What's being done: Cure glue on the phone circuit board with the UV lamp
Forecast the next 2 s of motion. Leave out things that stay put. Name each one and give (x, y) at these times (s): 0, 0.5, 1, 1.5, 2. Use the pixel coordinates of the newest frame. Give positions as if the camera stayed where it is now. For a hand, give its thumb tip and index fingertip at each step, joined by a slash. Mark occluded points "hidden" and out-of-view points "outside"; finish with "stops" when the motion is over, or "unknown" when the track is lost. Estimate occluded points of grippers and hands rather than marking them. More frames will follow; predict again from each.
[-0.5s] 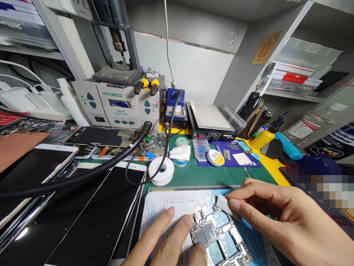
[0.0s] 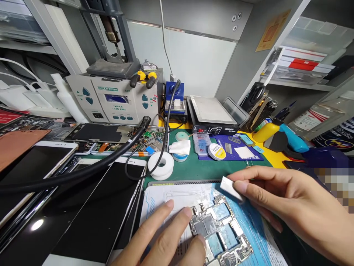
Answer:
small white rectangular UV lamp: (231, 188) (233, 179) (242, 179) stops
right hand: (225, 184)/(223, 182) (236, 173)/(227, 178) (247, 187)/(237, 183) (244, 185)/(236, 181) (247, 185)/(233, 180)

